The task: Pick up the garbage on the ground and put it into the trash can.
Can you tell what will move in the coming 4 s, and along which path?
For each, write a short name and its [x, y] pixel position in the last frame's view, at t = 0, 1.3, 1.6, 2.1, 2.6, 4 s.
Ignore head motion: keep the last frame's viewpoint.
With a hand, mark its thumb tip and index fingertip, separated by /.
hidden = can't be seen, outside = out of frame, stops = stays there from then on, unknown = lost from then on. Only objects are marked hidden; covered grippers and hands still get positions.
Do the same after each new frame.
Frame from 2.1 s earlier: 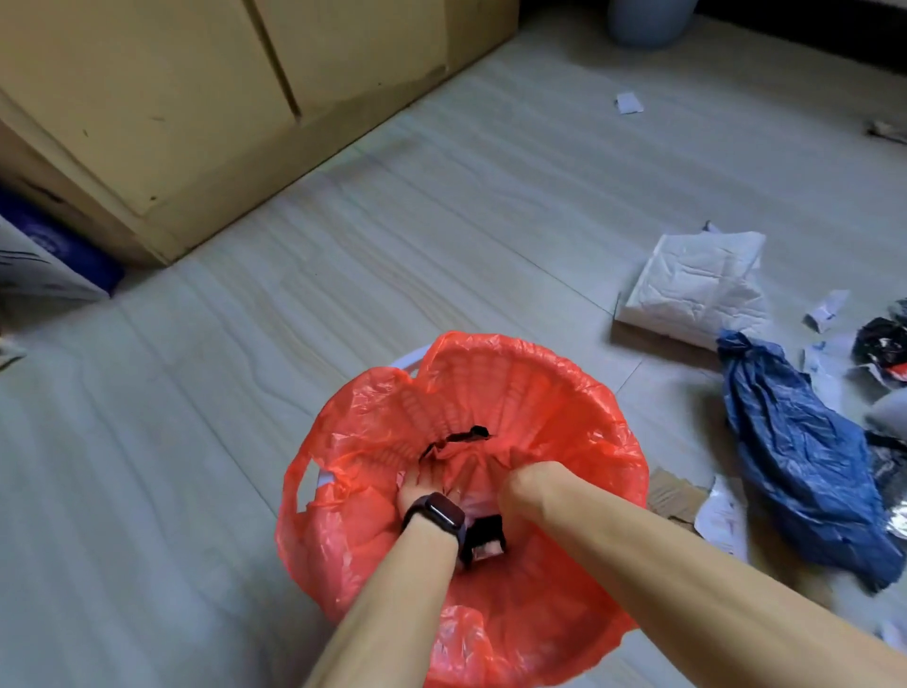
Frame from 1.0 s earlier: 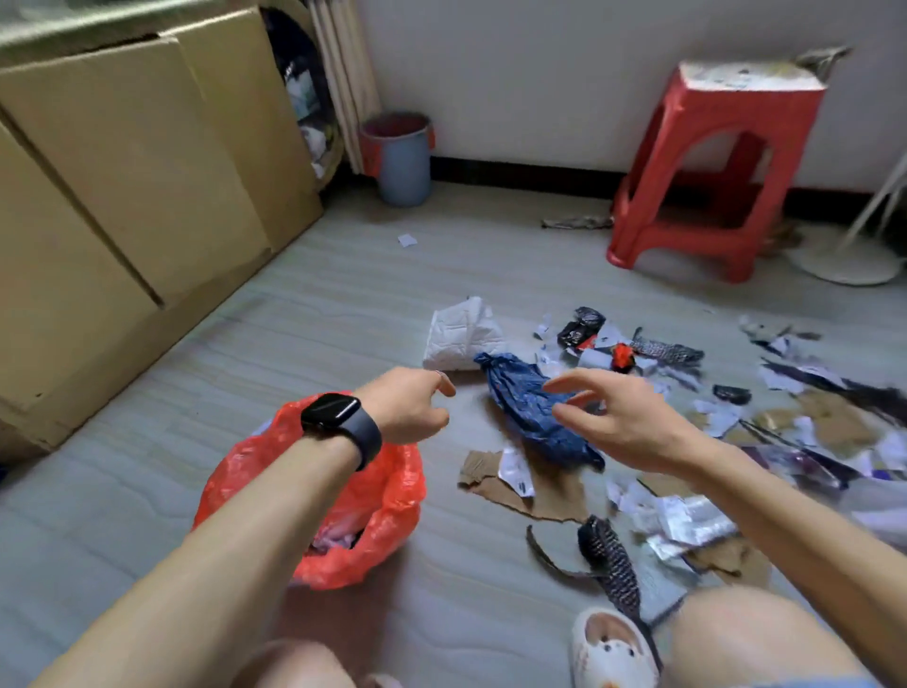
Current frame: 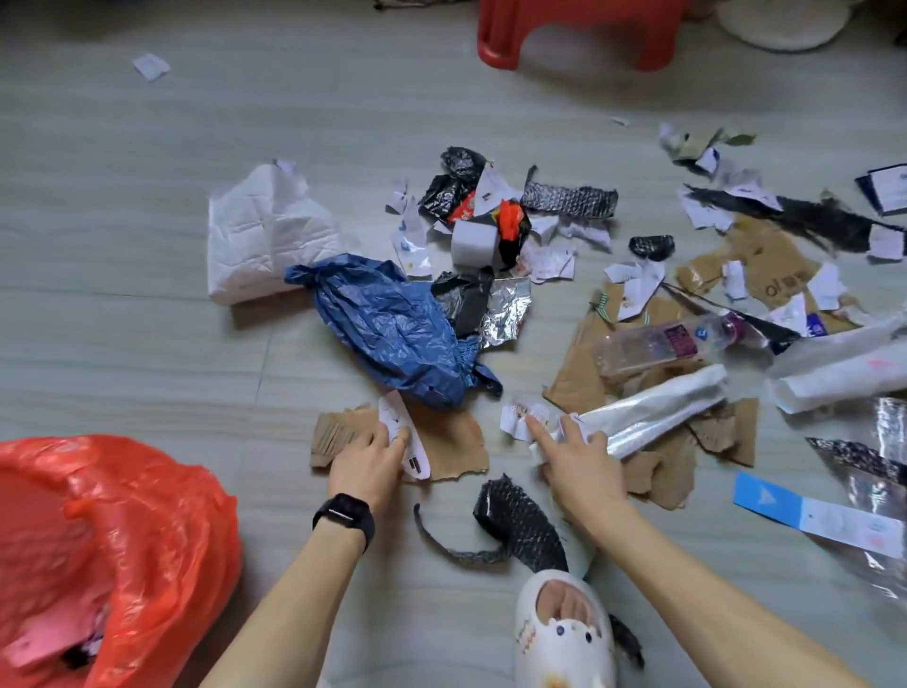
white paper label: [404, 433] outside outside outside outside hidden
long translucent plastic wrapper: [645, 413] hidden hidden outside outside [53, 652]
left hand: [377, 490]/[393, 455] outside outside outside outside [90, 557]/[95, 545]

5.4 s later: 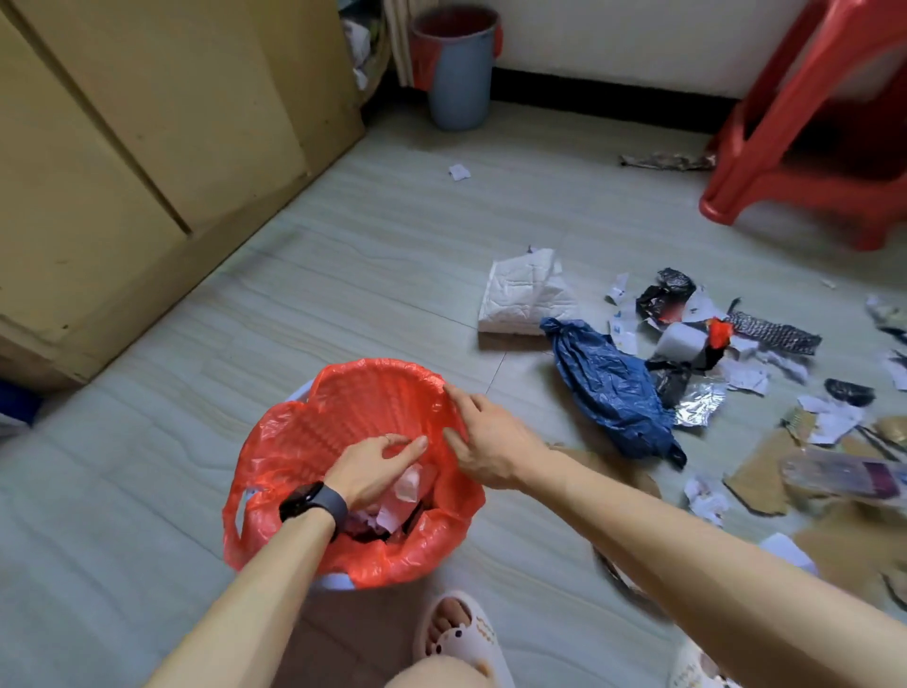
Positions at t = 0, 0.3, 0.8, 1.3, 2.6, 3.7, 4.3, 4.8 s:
black bubble wrap strip: [689, 576] [689, 576] [689, 576] [694, 581] [264, 396] [376, 484] [378, 480] [369, 491]
pale flat plastic packet: hidden [758, 607] [758, 607] [739, 593] [403, 359] [421, 502] [421, 502] hidden
left hand: [428, 440]/[412, 446] [472, 396]/[471, 391] [729, 525]/[729, 493] [678, 567]/[677, 551] [197, 346]/[181, 342] [371, 443]/[357, 413] [421, 459]/[412, 453] [469, 397]/[472, 378]
right hand: [446, 427]/[448, 379] [577, 399]/[568, 361] [880, 552]/[869, 515] [739, 606]/[749, 573] [420, 323]/[462, 346] [438, 427]/[450, 383] [455, 428]/[450, 378] [558, 385]/[565, 381]

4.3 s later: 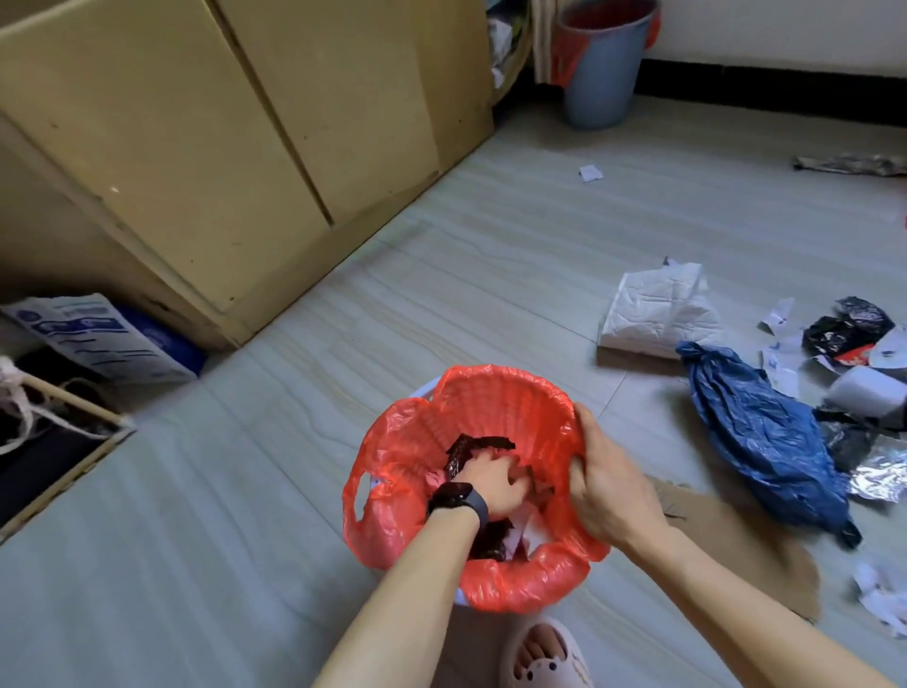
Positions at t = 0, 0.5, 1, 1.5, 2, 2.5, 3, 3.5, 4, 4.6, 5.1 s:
silver foil snack wrapper: [882, 470] [882, 470] [882, 470] [882, 470] [827, 481] outside [647, 361] [522, 496] [501, 467] [494, 487] [492, 478]
white paper scrap with blue mark: [779, 370] [779, 370] [779, 370] [779, 370] [752, 421] [725, 344] [435, 412] hidden hidden hidden hidden
left hand: [528, 478]/[517, 469] [607, 429]/[608, 408] [794, 403]/[789, 383] [800, 386]/[816, 364] [754, 436]/[774, 434] [762, 349]/[767, 341] [443, 440]/[439, 424] [479, 475]/[458, 487] [500, 451]/[492, 437] [439, 485]/[486, 478] [503, 487]/[491, 447]
right hand: [573, 455]/[573, 401] [709, 430]/[714, 426] outside [858, 457]/outside [883, 496]/[864, 489] outside [739, 331]/[714, 311] [591, 421]/[581, 377] [520, 525]/[496, 497] [546, 472]/[553, 432] [568, 471]/[558, 411]

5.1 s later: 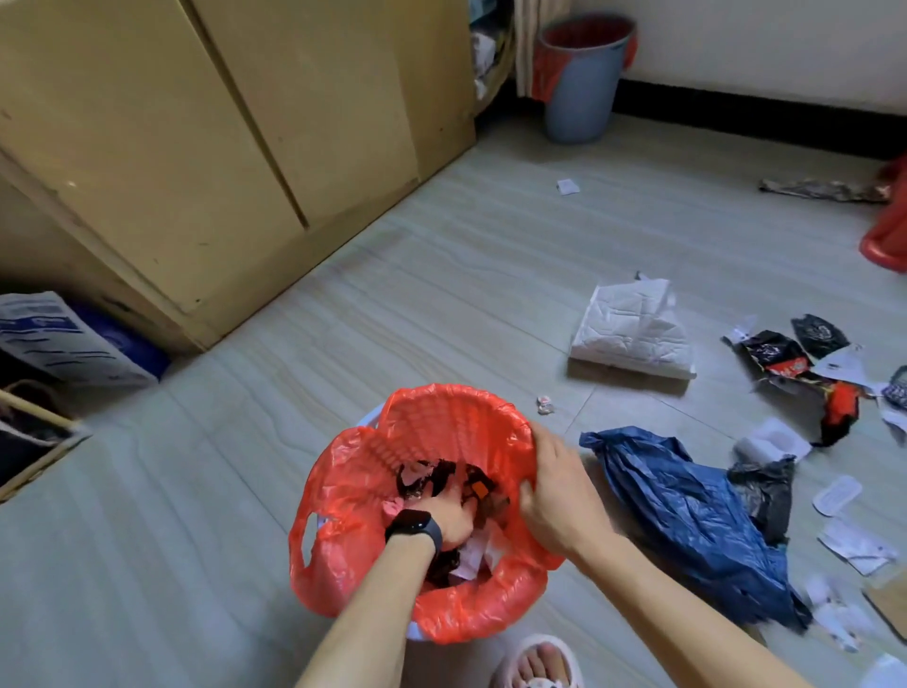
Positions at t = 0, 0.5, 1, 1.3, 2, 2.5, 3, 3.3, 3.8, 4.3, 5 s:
silver foil snack wrapper: [461, 489] [465, 490] [437, 479] stops
white foam block: [772, 444] [772, 444] [772, 444] [772, 444] [772, 444] [710, 391] [474, 524] [474, 524] [474, 524] hidden hidden
small crumpled paper ball: [544, 404] [544, 404] [544, 404] [563, 404] [603, 404] [557, 388] hidden hidden hidden hidden hidden
blue plastic bag: [692, 518] [692, 518] [692, 518] [692, 518] [692, 518] [692, 518] [692, 518] [692, 518] [699, 523] [777, 504] [791, 592]
left hand: [471, 498]/[461, 457] [487, 508]/[473, 478] [493, 372]/[501, 370] [563, 392]/[560, 383] [615, 404]/[609, 394] [575, 393]/[573, 387] [393, 488]/[400, 473] [526, 447]/[531, 418] [672, 559]/[696, 520] [799, 451]/[817, 442] [873, 463]/outside
right hand: [533, 483]/[525, 423] [537, 483]/[527, 426] [546, 436]/[550, 423] [645, 414]/[649, 401] [706, 409]/[715, 393] [713, 394]/[709, 362] [505, 520]/[485, 428] [715, 424]/[699, 353] [779, 664]/[748, 569] outside outside

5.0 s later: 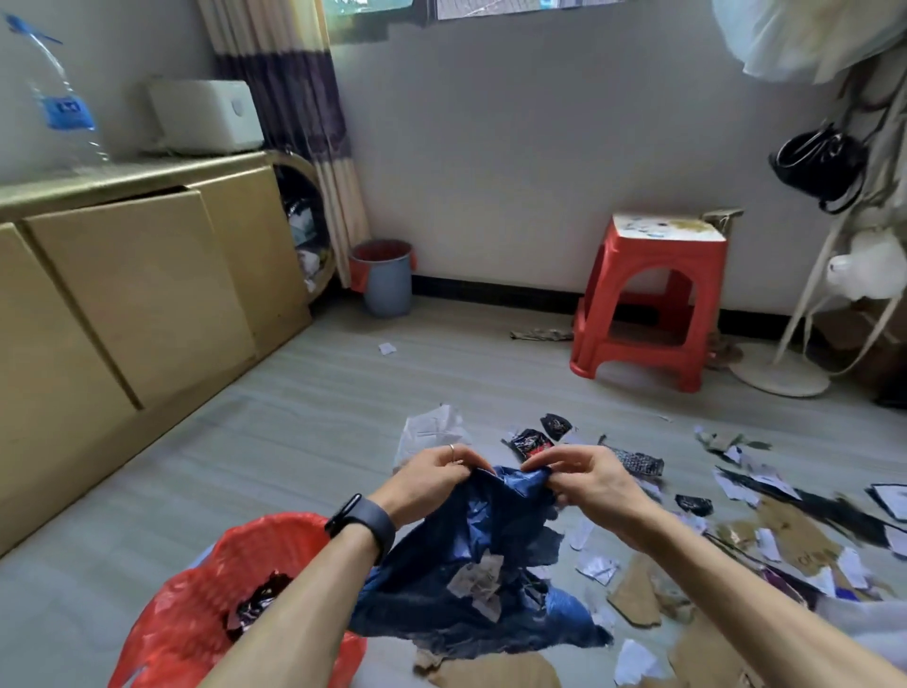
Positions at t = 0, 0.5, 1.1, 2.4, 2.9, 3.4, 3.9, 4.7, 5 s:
blue plastic bag: [475, 567] [469, 531] [455, 517] [470, 501] [510, 470] [505, 450] [500, 432] [503, 430] [489, 449]
left hand: [469, 471]/[492, 477] [465, 488]/[478, 474] [451, 478]/[473, 463] [469, 477]/[484, 462] [483, 482]/[506, 464] [498, 475]/[518, 448] [486, 449]/[486, 414] [470, 468]/[490, 462] [470, 459]/[484, 405]
right hand: [555, 485]/[523, 475] [527, 492]/[521, 484] [490, 466]/[499, 437] [493, 488]/[516, 430] [506, 487]/[498, 460] [515, 485]/[508, 465] [519, 460]/[511, 437] [496, 482]/[529, 377] [507, 465]/[494, 445]

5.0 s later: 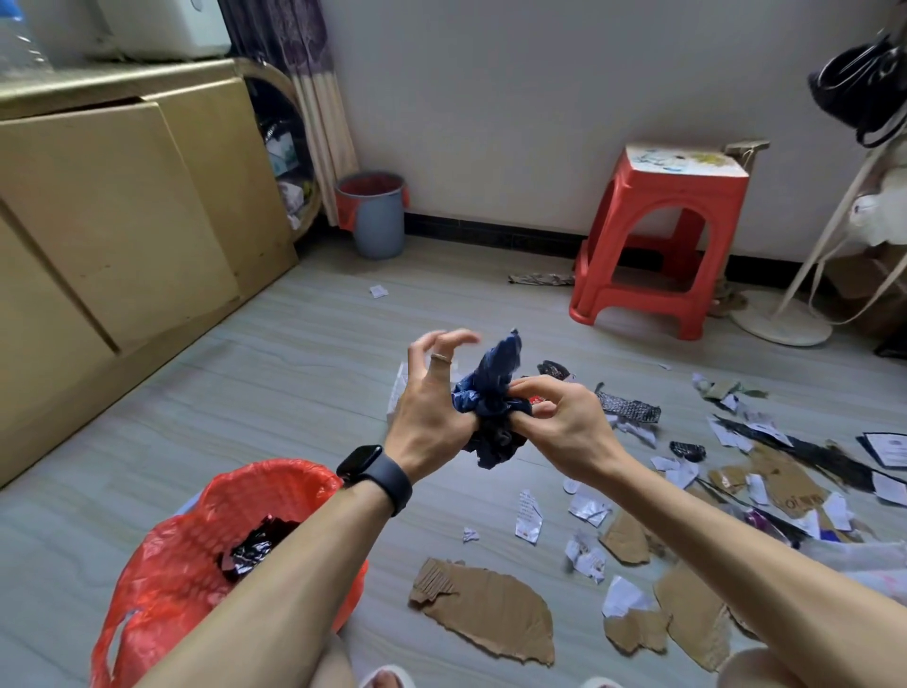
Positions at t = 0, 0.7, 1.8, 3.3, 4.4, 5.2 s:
blue plastic bag: [492, 400] [468, 400] [267, 558] [291, 546] stops
tiny white paper scrap: [471, 535] [471, 535] [471, 535] [471, 535] hidden [378, 453]
torn printed paper scrap: [527, 516] [527, 516] [527, 516] [527, 516] [511, 525] [453, 460]
left hand: [469, 410]/[487, 351] [461, 392]/[470, 375] [322, 571]/[301, 533] [401, 456]/[403, 422] [469, 532]/[468, 532] [376, 448]/[387, 448]
right hand: [510, 416]/[496, 395] [471, 410]/[482, 376] [329, 524]/[328, 472] [477, 435]/[477, 418] [518, 531]/[519, 530] [458, 474]/[469, 480]

